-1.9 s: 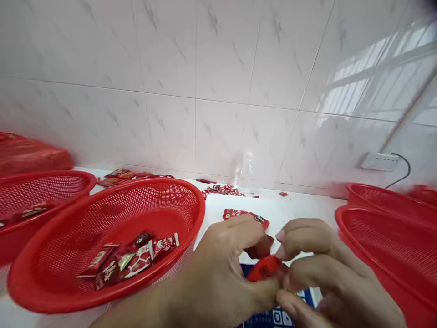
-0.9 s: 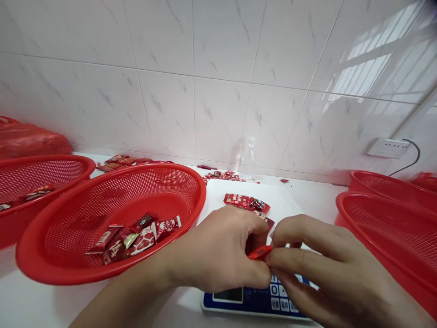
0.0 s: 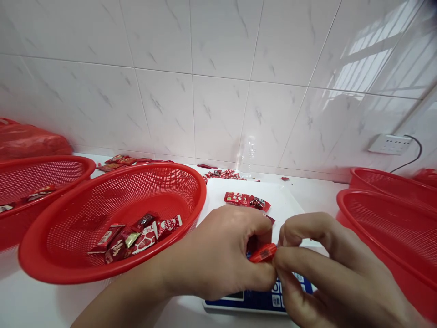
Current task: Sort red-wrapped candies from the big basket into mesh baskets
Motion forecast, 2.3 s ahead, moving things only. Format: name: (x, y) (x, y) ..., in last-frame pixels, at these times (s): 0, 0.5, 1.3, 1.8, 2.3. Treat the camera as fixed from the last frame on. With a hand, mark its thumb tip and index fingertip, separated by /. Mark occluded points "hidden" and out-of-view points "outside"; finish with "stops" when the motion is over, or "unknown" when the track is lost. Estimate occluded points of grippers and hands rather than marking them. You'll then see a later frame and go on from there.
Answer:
small bright red candy: (264, 253) (265, 256) (263, 252) (269, 246) (269, 249)
left hand: (271, 274)/(263, 263) (282, 275)/(258, 262) (268, 278)/(259, 269) (290, 260)/(263, 259) (279, 267)/(261, 257)
right hand: (293, 261)/(280, 275) (296, 261)/(288, 271) (285, 265)/(280, 278) (325, 265)/(308, 274) (294, 270)/(284, 266)

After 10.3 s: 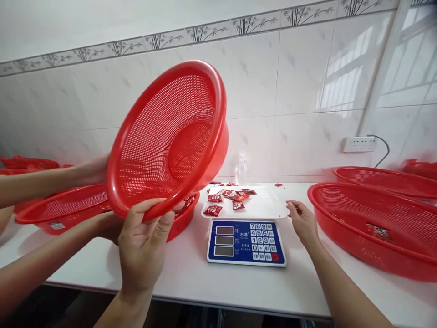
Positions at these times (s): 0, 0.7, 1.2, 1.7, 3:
red mesh basket: (171, 141) (40, 147) hidden hidden hidden
left hand: (171, 213)/(163, 202) (190, 214)/(176, 188) (241, 198)/(232, 188) (253, 196)/(254, 196) (238, 189)/(235, 189)

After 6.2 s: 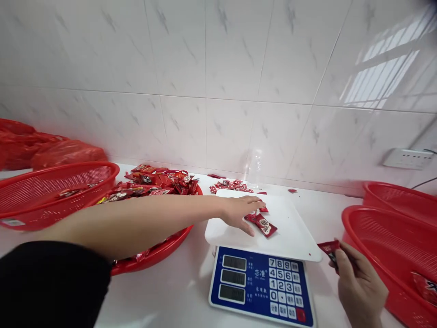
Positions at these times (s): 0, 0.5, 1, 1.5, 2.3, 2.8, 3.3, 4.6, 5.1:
red candy with dark label: (330, 252) (328, 251) hidden hidden (320, 258) (301, 286) (346, 315) outside (308, 231)
dark red candy with white label: (266, 225) (266, 225) (266, 225) (266, 225) (312, 236) (303, 278) (341, 302) outside (317, 236)
left hand: (254, 237)/(268, 205) (251, 215)/(257, 214) (124, 161)/(133, 159) (184, 181)/(189, 175) (305, 238)/(303, 233) (311, 299)/(307, 259) (265, 325)/(275, 301) (259, 294)/(268, 285) outside/(285, 327)

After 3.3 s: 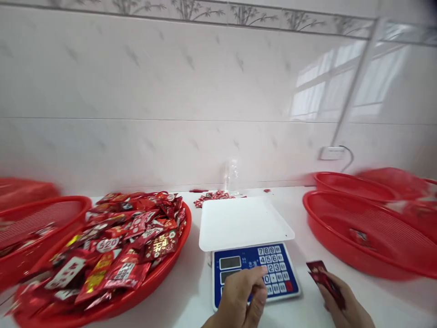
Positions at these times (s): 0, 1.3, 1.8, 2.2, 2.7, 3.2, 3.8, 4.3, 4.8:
red candy with dark label: (324, 281) (372, 224) (283, 220) (240, 235) stops
dark red candy with white label: (318, 270) (372, 221) (290, 221) (257, 226) hidden hidden hidden (253, 219) (254, 219)
maroon packet with gold print: hidden hidden hidden hidden hidden (188, 200) (226, 190) (210, 189) (242, 210)
red and white patterned candy: hidden hidden hidden hidden hidden (193, 212) (251, 211) (240, 189) hidden
left hand: (264, 298)/(267, 274) (256, 281)/(262, 270) (273, 306)/(279, 298) (207, 266)/(216, 260) (153, 240)/(158, 233) (185, 201)/(190, 201) (223, 191)/(227, 188) (207, 192)/(210, 189) (241, 206)/(245, 204)
right hand: (320, 288)/(321, 278) (364, 225)/(370, 211) (283, 222)/(282, 215) (249, 227)/(243, 213) (257, 250)/(243, 228) (252, 238)/(242, 218) (262, 214)/(258, 213) (248, 192)/(246, 189) (247, 205)/(250, 218)

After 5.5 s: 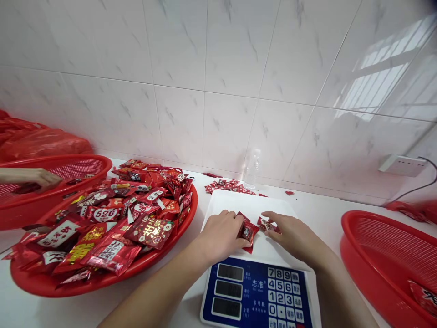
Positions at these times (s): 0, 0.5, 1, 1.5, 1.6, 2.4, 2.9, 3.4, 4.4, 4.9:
red candy with dark label: (247, 234) (246, 242) (252, 258) stops
dark red candy with white label: (270, 227) (264, 236) (264, 238) (264, 238) (264, 238) hidden hidden hidden hidden hidden
maroon packet with gold print: (243, 224) (238, 236) (239, 251) stops
long dark red packet: hidden hidden hidden hidden hidden (252, 228) (258, 232) (244, 234) stops
left hand: (249, 241)/(244, 230) (251, 255)/(253, 237) (157, 254)/(176, 230) (136, 228)/(167, 207) (136, 217)/(162, 192) (181, 268)/(197, 249) (91, 287)/(137, 249) (151, 248)/(162, 235) (172, 231)/(168, 235) (159, 223)/(165, 228)
right hand: (269, 229)/(262, 215) (256, 238)/(248, 238) (263, 235)/(255, 219) (263, 239)/(253, 222) (260, 239)/(251, 221) (256, 228)/(262, 243) (260, 223)/(268, 240) (260, 224)/(257, 218) (257, 230)/(251, 223) (255, 231)/(249, 223)

